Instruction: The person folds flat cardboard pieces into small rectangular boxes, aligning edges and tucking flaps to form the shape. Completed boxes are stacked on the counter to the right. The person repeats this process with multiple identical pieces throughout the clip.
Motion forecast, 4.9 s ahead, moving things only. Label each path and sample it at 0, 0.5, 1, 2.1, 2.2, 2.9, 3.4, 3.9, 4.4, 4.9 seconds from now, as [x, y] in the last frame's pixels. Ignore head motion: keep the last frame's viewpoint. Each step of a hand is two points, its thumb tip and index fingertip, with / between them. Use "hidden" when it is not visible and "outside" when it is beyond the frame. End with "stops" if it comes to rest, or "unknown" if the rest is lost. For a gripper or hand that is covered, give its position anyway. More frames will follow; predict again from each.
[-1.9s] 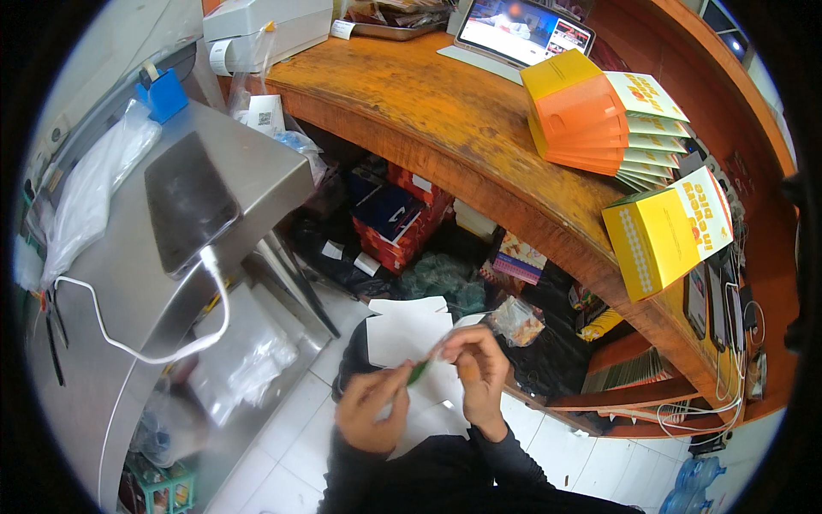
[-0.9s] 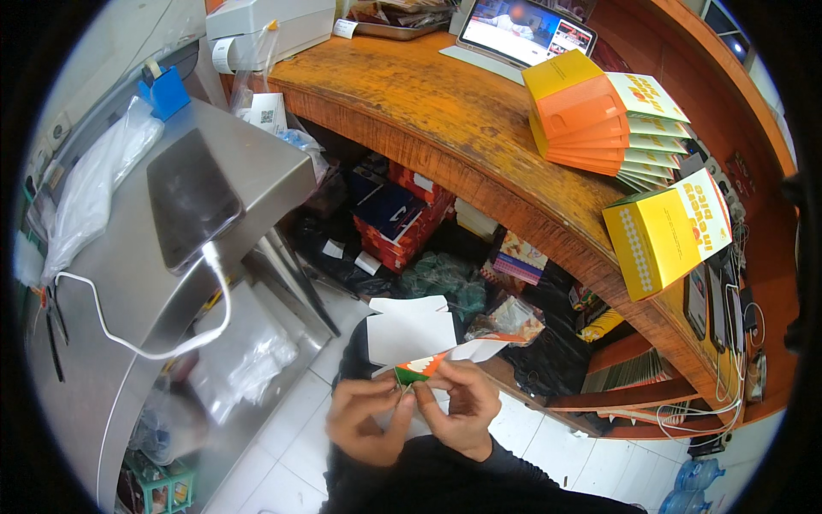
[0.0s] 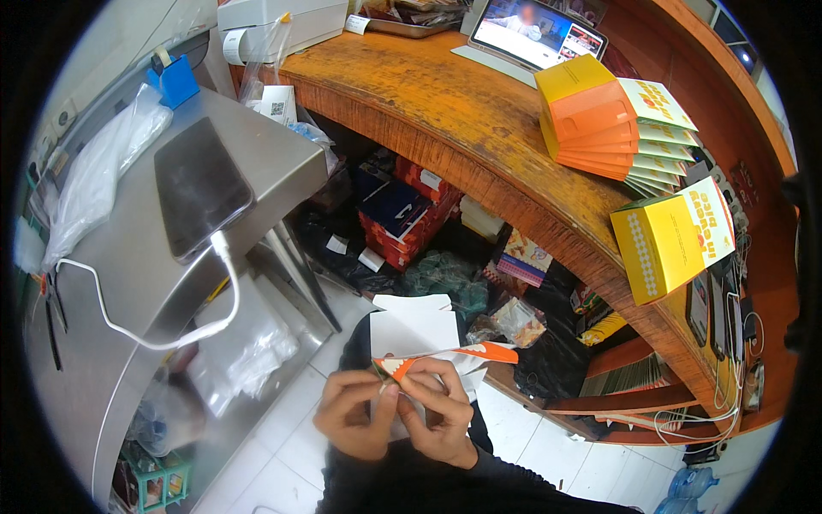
printed cardboard food box: [439, 362] [442, 370] [443, 356] [443, 368] [433, 361] [413, 372] [387, 377] [388, 371] [406, 380] [462, 326]
left hand: [396, 391]/[384, 384] [393, 392]/[388, 384] [431, 407]/[425, 400] [408, 382]/[400, 361] [401, 382]/[390, 362] [386, 379]/[360, 359] [398, 402]/[391, 385] [418, 405]/[410, 389] [418, 408]/[410, 384] [428, 403]/[418, 350]
right hand: [399, 397]/[396, 375] [403, 396]/[404, 376] [441, 374]/[450, 361] [403, 403]/[405, 364] [399, 418]/[398, 373] [446, 384]/[431, 389] [451, 423]/[444, 408] [423, 411]/[428, 400] [447, 388]/[464, 380] [477, 375]/[488, 342]

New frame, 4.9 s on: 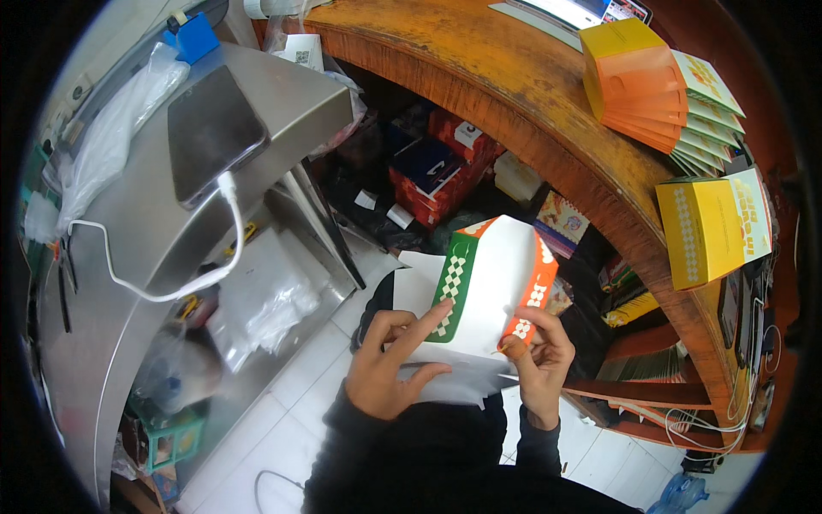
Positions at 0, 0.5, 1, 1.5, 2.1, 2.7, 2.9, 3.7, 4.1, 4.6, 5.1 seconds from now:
printed cardboard food box: [491, 289] [468, 317] [466, 295] [514, 329] [529, 354] [499, 385] [447, 379] [366, 341] [371, 341] [356, 316] [455, 346]
left hand: [447, 370]/[441, 312] [419, 359]/[419, 343] [435, 355]/[451, 335] [433, 338]/[428, 338] [441, 359]/[444, 344] [434, 361]/[427, 347] [403, 343]/[385, 337] [425, 353]/[405, 319] [430, 360]/[411, 322] [390, 332]/[385, 309] [468, 404]/[460, 345]
right hand: [502, 344]/[516, 310] [486, 353]/[492, 316] [446, 375]/[470, 341] [445, 362]/[457, 337] [461, 353]/[470, 329] [442, 359]/[459, 326] [459, 341]/[489, 310] [462, 351]/[465, 329] [448, 362]/[452, 351] [435, 374]/[426, 317] [501, 326]/[495, 313]

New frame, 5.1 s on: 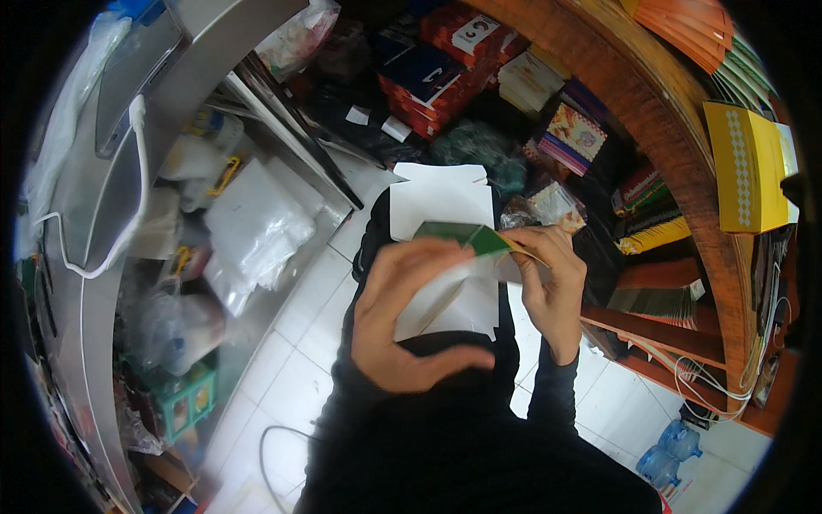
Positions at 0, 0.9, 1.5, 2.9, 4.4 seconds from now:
printed cardboard food box: [462, 272] [474, 284] [501, 275] [422, 263] [670, 256]
left hand: [479, 350]/[469, 276] [440, 278]/[434, 264] [457, 300]/[453, 280] [453, 308]/[442, 281] [393, 265]/[335, 209]
right hand: [517, 249]/[509, 233] [486, 279]/[489, 255] [461, 289]/[468, 254] [462, 300]/[463, 285] [618, 346]/[707, 284]

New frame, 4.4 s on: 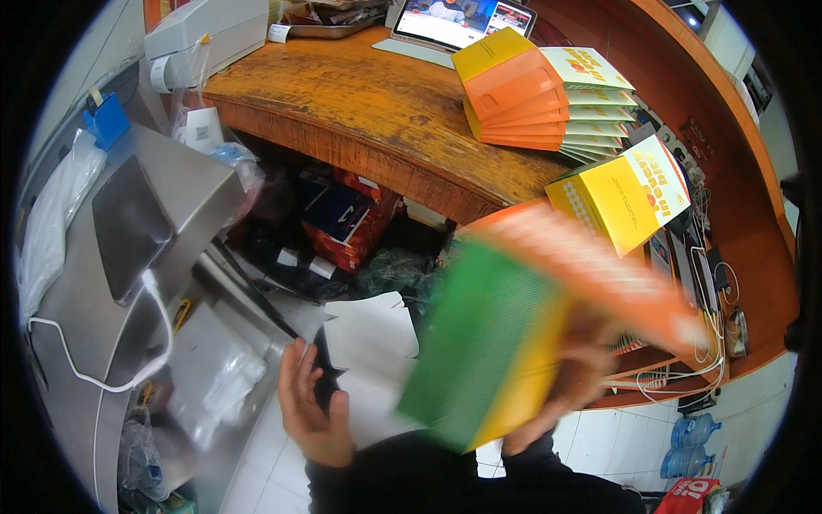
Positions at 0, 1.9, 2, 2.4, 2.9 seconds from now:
printed cardboard food box: [527, 321] [624, 192] stops
flat white cardboard box blank: [372, 360] [381, 372] [380, 372] [394, 384] [409, 412]
left hand: [335, 385]/[284, 348] [329, 384]/[284, 350] [329, 384]/[284, 349] [361, 379]/[348, 357] [409, 422]/[382, 412]
right hand: [503, 395]/[560, 327] [391, 318]/[396, 298] [392, 316]/[398, 298] [444, 351]/[448, 334] [450, 427]/[428, 404]

